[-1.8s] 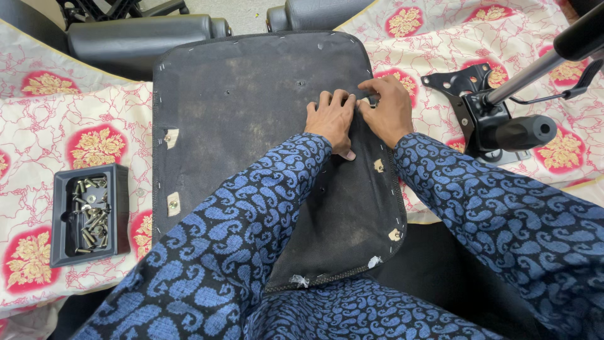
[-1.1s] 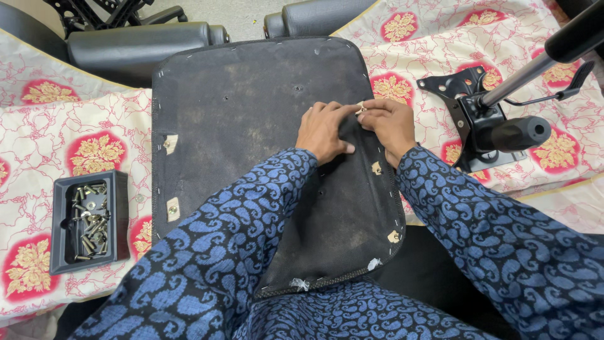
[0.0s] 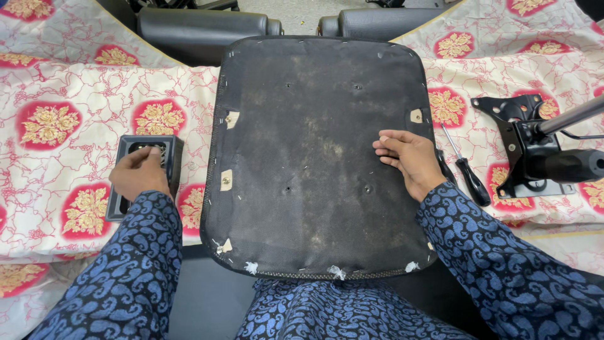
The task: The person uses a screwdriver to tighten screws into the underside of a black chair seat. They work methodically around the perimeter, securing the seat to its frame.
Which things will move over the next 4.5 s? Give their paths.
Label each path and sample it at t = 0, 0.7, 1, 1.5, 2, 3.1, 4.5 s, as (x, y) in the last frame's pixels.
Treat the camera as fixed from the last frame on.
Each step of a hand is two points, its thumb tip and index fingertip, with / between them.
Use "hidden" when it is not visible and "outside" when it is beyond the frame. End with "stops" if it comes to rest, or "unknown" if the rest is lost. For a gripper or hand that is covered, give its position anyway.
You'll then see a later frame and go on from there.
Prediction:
black-handled screwdriver: (464, 167) (464, 167) (464, 167) (430, 153) (336, 139) (100, 242) (109, 276)
left hand: (155, 150)/(151, 151) (197, 160)/(187, 153) (248, 176)/(232, 158) (253, 182)/(234, 163) (306, 178)/(305, 135) (46, 207)/(109, 221) (39, 233)/(97, 255)
right hand: (386, 138)/(380, 135) (389, 148)/(384, 144) (427, 159)/(433, 147) (436, 170)/(444, 156) (365, 135)/(354, 139) (243, 256)/(233, 202) (240, 279)/(238, 217)

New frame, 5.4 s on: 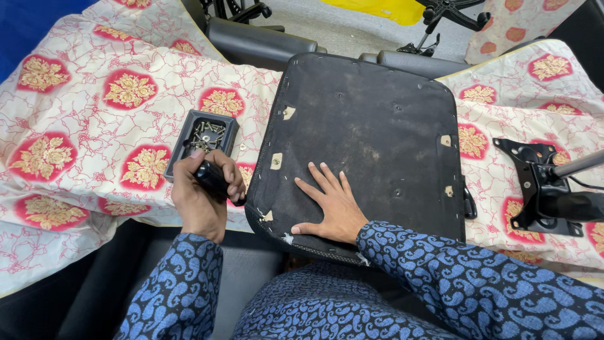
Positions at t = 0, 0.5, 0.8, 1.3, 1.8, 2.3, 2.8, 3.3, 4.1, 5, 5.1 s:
black-handled screwdriver: (226, 190) (241, 187) (244, 186) (240, 185) (249, 184) (257, 187) (243, 181) (254, 182) (252, 175) (249, 178) (244, 180)
left hand: (196, 152)/(224, 178) (205, 152)/(243, 159) (214, 154)/(238, 152) (201, 151)/(242, 153) (242, 152)/(241, 151) (247, 155)/(260, 152) (213, 141)/(245, 144) (249, 153)/(254, 146) (241, 137)/(252, 138) (240, 139)/(245, 139) (244, 143)/(236, 142)

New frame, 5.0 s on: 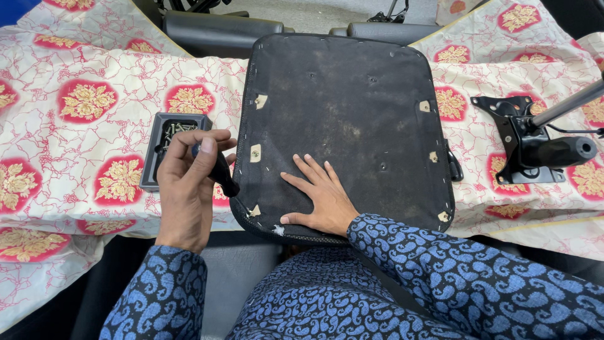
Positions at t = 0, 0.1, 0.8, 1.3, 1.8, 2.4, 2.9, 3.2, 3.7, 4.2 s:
black-handled screwdriver: (225, 180) (219, 184) (228, 183) (214, 186) (223, 183) (219, 182) (224, 184) stops
left hand: (209, 140)/(215, 139) (213, 143)/(205, 143) (207, 148)/(217, 140) (183, 141)/(195, 136) (199, 152)/(210, 138) (171, 147)/(215, 131) (211, 154)/(204, 146) (182, 141)/(217, 135) (216, 154)/(218, 144) (190, 142)/(227, 138)
right hand: (281, 223)/(283, 177) (281, 223)/(283, 177) (283, 223)/(282, 179) (269, 241)/(254, 214) (271, 242)/(257, 210) stops

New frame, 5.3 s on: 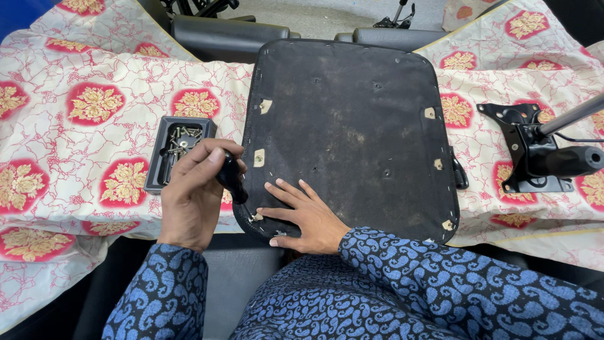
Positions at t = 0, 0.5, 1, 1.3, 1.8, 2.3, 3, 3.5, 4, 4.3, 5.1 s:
left hand: (216, 149)/(239, 149) (197, 146)/(224, 145) (224, 159)/(222, 152) (221, 156)/(219, 146) (221, 158)/(229, 152) (201, 152)/(234, 145) (218, 148)/(223, 145) (229, 158)/(234, 149) (197, 141)/(234, 142) (224, 153)/(237, 140) (217, 145)/(235, 136)

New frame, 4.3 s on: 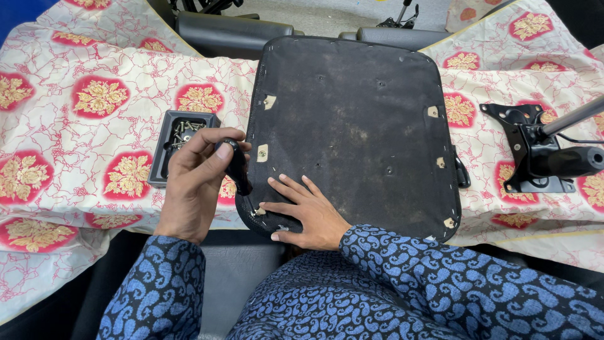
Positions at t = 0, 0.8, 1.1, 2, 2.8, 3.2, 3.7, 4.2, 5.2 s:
black-handled screwdriver: (241, 179) (237, 176) (229, 181) (228, 178) (238, 178) (233, 176) (235, 179) (238, 177) (242, 179)
left hand: (227, 146)/(240, 133) (220, 137)/(238, 128) (227, 142)/(219, 143) (219, 140)/(213, 134) (224, 141)/(228, 130) (196, 129)/(230, 125) (229, 142)/(224, 141) (211, 134)/(242, 132) (234, 142)/(239, 136)
right hand: (275, 240)/(262, 208) (275, 239)/(263, 207) (275, 240)/(263, 208) (268, 233)/(262, 208) (260, 221)/(258, 212) stops

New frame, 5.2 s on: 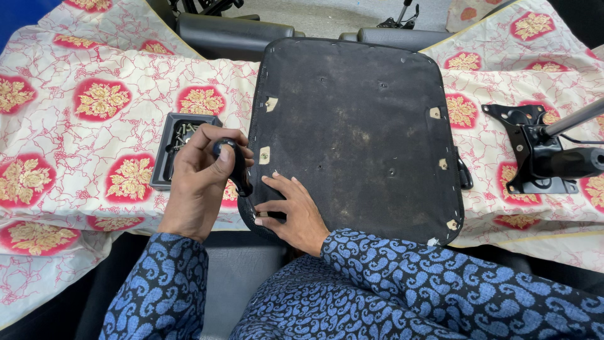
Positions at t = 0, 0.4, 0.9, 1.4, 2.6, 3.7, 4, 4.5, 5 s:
left hand: (232, 144)/(237, 138) (192, 126)/(237, 126) (239, 147)/(239, 137) (200, 124)/(251, 131) (235, 142)/(232, 144) (195, 123)/(247, 132) (233, 140)/(245, 134) (202, 128)/(237, 131) (221, 132)/(223, 142)

